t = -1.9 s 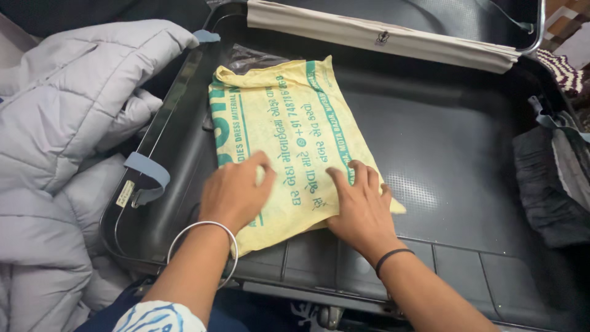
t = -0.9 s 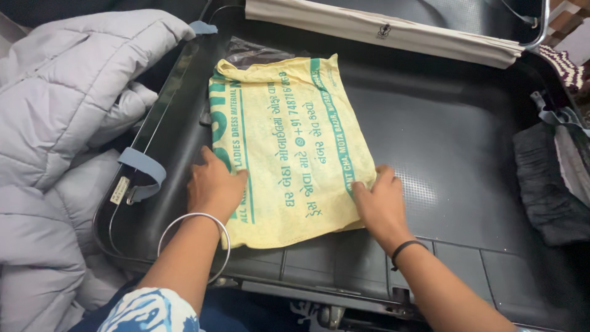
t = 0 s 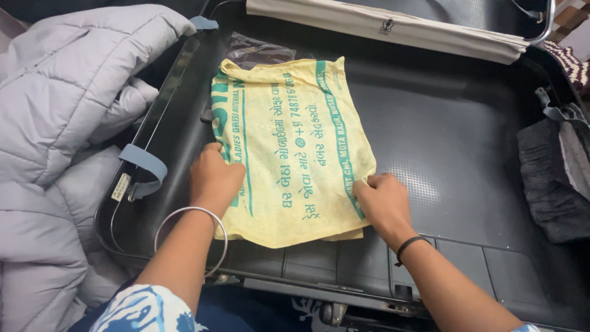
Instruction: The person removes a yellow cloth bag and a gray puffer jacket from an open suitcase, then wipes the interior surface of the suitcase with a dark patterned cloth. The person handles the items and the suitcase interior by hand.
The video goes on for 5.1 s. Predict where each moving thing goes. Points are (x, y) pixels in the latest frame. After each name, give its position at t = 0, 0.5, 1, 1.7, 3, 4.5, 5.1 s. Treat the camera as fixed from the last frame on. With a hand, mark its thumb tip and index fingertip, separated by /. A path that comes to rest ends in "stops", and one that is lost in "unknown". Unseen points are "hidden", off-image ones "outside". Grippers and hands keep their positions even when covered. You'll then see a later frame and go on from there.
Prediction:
yellow cloth bag with green print: (290, 151) (291, 152) (300, 164) (301, 168) (325, 139) hidden hidden
left hand: (235, 166)/(220, 145) (253, 175)/(235, 158) (252, 184)/(236, 162) (256, 175)/(237, 154) (224, 138)/(237, 92) unknown
right hand: (358, 189)/(362, 197) (368, 166)/(375, 172) (394, 161)/(366, 168) (354, 188)/(373, 159) (392, 175)/(431, 134) unknown

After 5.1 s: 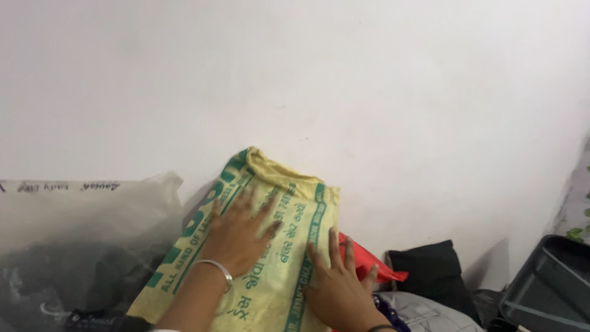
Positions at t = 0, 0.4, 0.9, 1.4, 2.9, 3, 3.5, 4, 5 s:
yellow cloth bag with green print: (258, 254) (242, 257) (237, 253) (236, 249) (263, 254) stops
gray puffer jacket: (424, 315) (424, 315) (424, 315) (424, 315) (424, 315) (424, 315) outside outside outside
navy sequined garment: (387, 315) (387, 315) (387, 315) (387, 315) (387, 315) (387, 315) (387, 315) (385, 306) (406, 308)
left hand: (278, 223)/(273, 192) (283, 246)/(277, 216) (288, 247)/(282, 217) (330, 248)/(317, 220) outside/(426, 318) outside/(429, 318) outside outside/(396, 331) outside
right hand: (304, 291)/(311, 242) (295, 298)/(294, 276) (309, 293)/(313, 263) (407, 308)/(399, 278) outside outside outside outside outside

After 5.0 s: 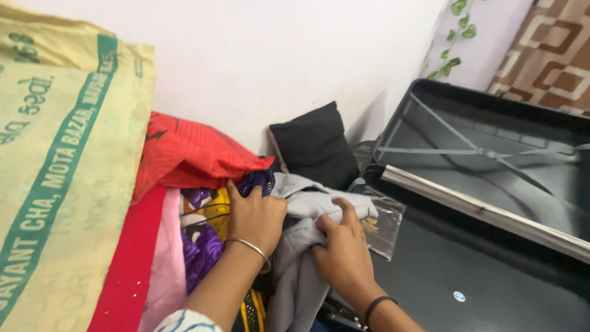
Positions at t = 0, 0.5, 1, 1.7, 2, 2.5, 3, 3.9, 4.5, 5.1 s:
gray puffer jacket: (304, 226) (310, 243) (315, 233) (300, 179) (257, 180) (254, 163) (297, 181) (290, 214) (307, 207) (298, 200)
black garment with yellow trim: (251, 312) (251, 312) (251, 312) (251, 312) (251, 312) (251, 312) (251, 312) (231, 302) (214, 297) (214, 297)
navy sequined garment: (256, 183) (265, 169) (260, 163) (228, 109) (225, 126) (221, 147) (219, 162) stops
left hand: (276, 206)/(275, 212) (287, 206)/(290, 215) (293, 207)/(280, 162) (266, 152)/(263, 95) (207, 149)/(212, 105) (177, 134)/(176, 110) (290, 241)/(292, 176) (224, 299)/(198, 287) (295, 219)/(288, 204) (322, 249)/(310, 223)
right hand: (317, 247)/(315, 223) (326, 236)/(314, 216) (328, 187)/(314, 169) (313, 111)/(293, 91) (238, 153)/(236, 95) (252, 274)/(264, 156) (284, 251)/(304, 199) (304, 274)/(325, 214) (348, 238)/(344, 188) (348, 271)/(344, 208)

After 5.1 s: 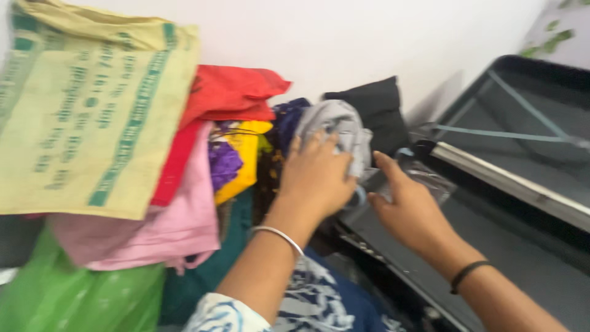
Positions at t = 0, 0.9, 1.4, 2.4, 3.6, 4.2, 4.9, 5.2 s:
gray puffer jacket: (336, 134) (314, 126) (295, 133) (319, 143) (340, 142) (349, 151) (342, 120) (337, 112)
left hand: (352, 177)/(347, 159) (232, 155)/(247, 115) (250, 163)/(240, 122) (283, 182)/(278, 150) (293, 161)/(328, 137) (329, 188)/(347, 175) (319, 160)/(336, 132) (303, 142)/(324, 123)
right hand: (368, 195)/(376, 149) (271, 173)/(277, 124) (275, 190)/(276, 144) (310, 202)/(312, 151) (349, 225)/(334, 205) (326, 217)/(332, 205) (353, 140)/(352, 133) (340, 130)/(341, 123)

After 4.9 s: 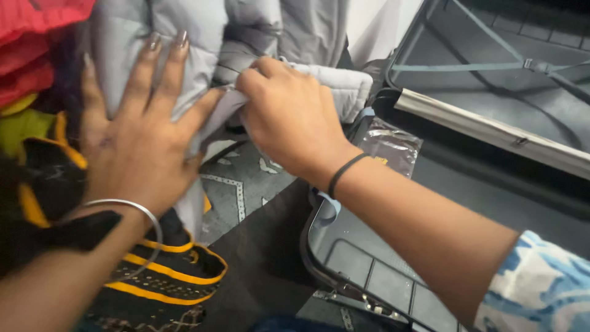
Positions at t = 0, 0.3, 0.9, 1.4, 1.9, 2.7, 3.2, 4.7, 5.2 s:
gray puffer jacket: (217, 65) (183, 43) (262, 42) outside hidden hidden hidden hidden hidden
left hand: (197, 155)/(216, 92) (134, 132)/(173, 78) (248, 210)/(262, 140) (95, 308)/(56, 157) unknown
right hand: (253, 106)/(248, 92) (212, 91)/(208, 73) (251, 227)/(250, 170) (144, 185)/(144, 158) unknown

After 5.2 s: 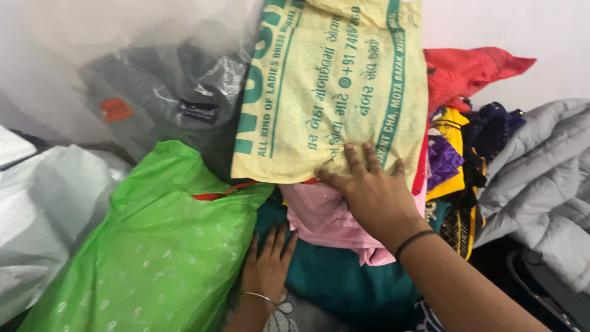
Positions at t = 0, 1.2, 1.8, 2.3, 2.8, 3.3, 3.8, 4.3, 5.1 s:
yellow cloth bag with green print: (334, 88) (370, 47) (425, 17) (362, 59) (304, 94) (297, 107) (307, 89) (336, 62) (378, 45)
teal embroidered saree: (336, 272) (363, 192) (438, 162) (396, 188) (367, 208) (367, 225) (448, 216) stops
dark patterned cloth: hidden hidden hidden hidden hidden hidden (261, 217) (340, 182) (569, 87)
pink folded cloth: (332, 219) (425, 129) (329, 103) (443, 129) (404, 143) (399, 151) (411, 145) (436, 149) hidden
red folded cloth: (421, 166) hidden (336, 59) (363, 109) (329, 135) (324, 143) (337, 131) (406, 119) hidden
left hand: (285, 280)/(294, 229) (360, 148)/(361, 127) (397, 141)/(440, 145) (339, 185)/(353, 163) (280, 216)/(290, 210) (286, 218)/(289, 206) (251, 236)/(260, 234) (334, 163)/(336, 159) outside
right hand: (350, 184)/(320, 165) (409, 174)/(367, 131) (519, 135)/(468, 76) (355, 181)/(337, 101) (338, 178)/(297, 146) (332, 189)/(298, 158) (332, 176)/(300, 145) (333, 215)/(316, 150) outside

